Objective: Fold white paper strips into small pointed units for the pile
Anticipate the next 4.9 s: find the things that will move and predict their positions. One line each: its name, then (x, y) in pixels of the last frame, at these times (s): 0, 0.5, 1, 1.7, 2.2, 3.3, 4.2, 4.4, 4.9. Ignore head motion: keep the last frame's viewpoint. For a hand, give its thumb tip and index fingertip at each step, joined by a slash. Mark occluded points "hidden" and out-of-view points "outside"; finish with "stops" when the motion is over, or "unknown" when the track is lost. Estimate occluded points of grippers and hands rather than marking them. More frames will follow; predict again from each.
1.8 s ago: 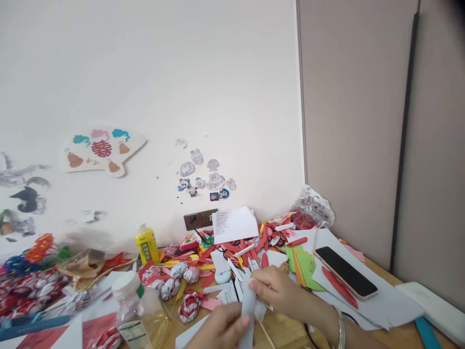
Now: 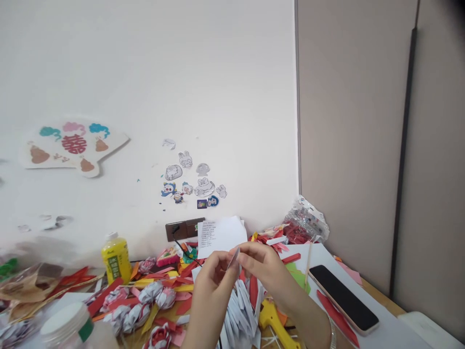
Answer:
white paper strip: (234, 262) (234, 282) (233, 299) (231, 306) (236, 304) (233, 248) (231, 241) stops
left hand: (240, 258)/(239, 263) (240, 258)/(245, 264) (234, 259)/(238, 260) (234, 258)/(234, 267) (231, 262)/(234, 270) (223, 251)/(224, 260) (233, 256)/(233, 274) (234, 257)/(236, 271) (242, 262)/(240, 271)
right hand: (237, 253)/(230, 259) (241, 259)/(237, 257) (234, 270)/(228, 257) (236, 270)/(240, 277) (235, 265)/(235, 276) (242, 263)/(230, 259) (238, 262)/(236, 263) (239, 263)/(236, 262) (242, 260)/(238, 258)

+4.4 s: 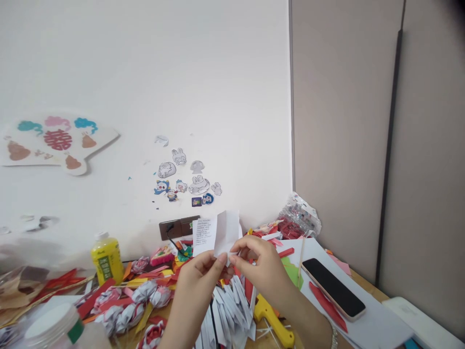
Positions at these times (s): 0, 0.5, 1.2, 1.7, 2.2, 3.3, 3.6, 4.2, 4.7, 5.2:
white paper strip: (226, 237) (228, 236) (225, 241) (229, 237) (231, 236) (229, 238) (226, 247) (235, 273) stops
left hand: (229, 253)/(231, 266) (237, 257)/(235, 266) (231, 252)/(233, 264) (239, 258)/(233, 269) (232, 254)/(229, 266) (231, 250)/(234, 272) (227, 249)/(229, 258) stops
right hand: (234, 258)/(231, 257) (237, 256)/(233, 253) (233, 258)/(229, 259) (238, 257)/(233, 258) (237, 256)/(232, 254) (237, 252)/(234, 236) (236, 262)/(231, 247) (235, 253)/(234, 259) (232, 257)/(220, 256) (232, 256)/(229, 259)

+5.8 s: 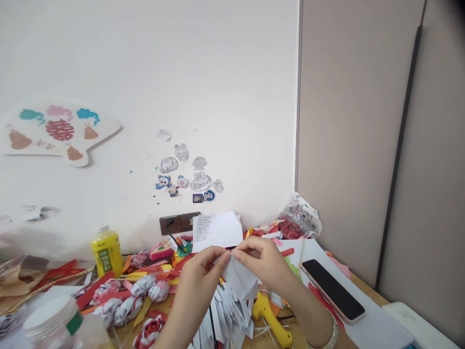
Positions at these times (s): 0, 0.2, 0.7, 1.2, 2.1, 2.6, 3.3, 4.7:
white paper strip: (240, 275) (241, 277) (238, 273) (238, 274) (231, 236) (234, 236) (232, 237) (237, 257)
left hand: (230, 252)/(231, 262) (231, 252)/(232, 261) (231, 261)/(229, 279) (234, 265)/(224, 283) (230, 245)/(226, 250) (234, 251)/(228, 253) (230, 251)/(221, 241) (221, 253)/(223, 250)
right hand: (235, 255)/(232, 260) (235, 253)/(235, 260) (234, 258)/(234, 266) (233, 256)/(234, 266) (234, 252)/(236, 255) (240, 253)/(240, 256) (242, 248)/(244, 240) (252, 244)/(248, 244)

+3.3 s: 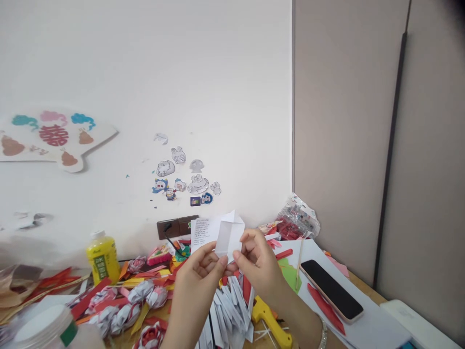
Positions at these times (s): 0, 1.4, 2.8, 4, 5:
white paper strip: (230, 239) (235, 260) (234, 266) (239, 268) (240, 274)
left hand: (228, 254)/(218, 244) (218, 257)/(220, 254) (229, 258)/(233, 261) (231, 260)/(232, 274) (235, 268)/(234, 285)
right hand: (240, 251)/(242, 243) (249, 247)/(246, 246) (238, 260)/(234, 262) (237, 261)/(236, 265) (242, 266)/(241, 271)

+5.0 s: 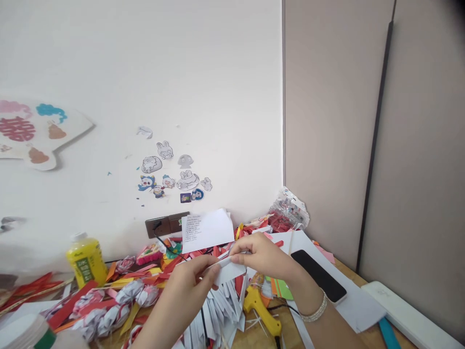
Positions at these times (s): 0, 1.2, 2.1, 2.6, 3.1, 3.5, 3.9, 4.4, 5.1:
white paper strip: (229, 269) (235, 281) (222, 247) (222, 249) (226, 250) (229, 254) (225, 258) (226, 256) (228, 262)
left hand: (224, 264)/(223, 281) (224, 285)/(213, 298) (227, 255)/(221, 267) (216, 245)/(213, 247) (218, 249)/(220, 246) (219, 255)/(225, 248) (216, 251)/(223, 255) (222, 253)/(224, 258) (226, 259)/(228, 263)
right hand: (232, 261)/(230, 266) (239, 258)/(244, 267) (236, 254)/(234, 246) (239, 254)/(237, 257) (235, 245)/(227, 241) (236, 246)/(227, 243) (235, 249)/(227, 251) (232, 253)/(228, 260) (229, 259)/(232, 267)

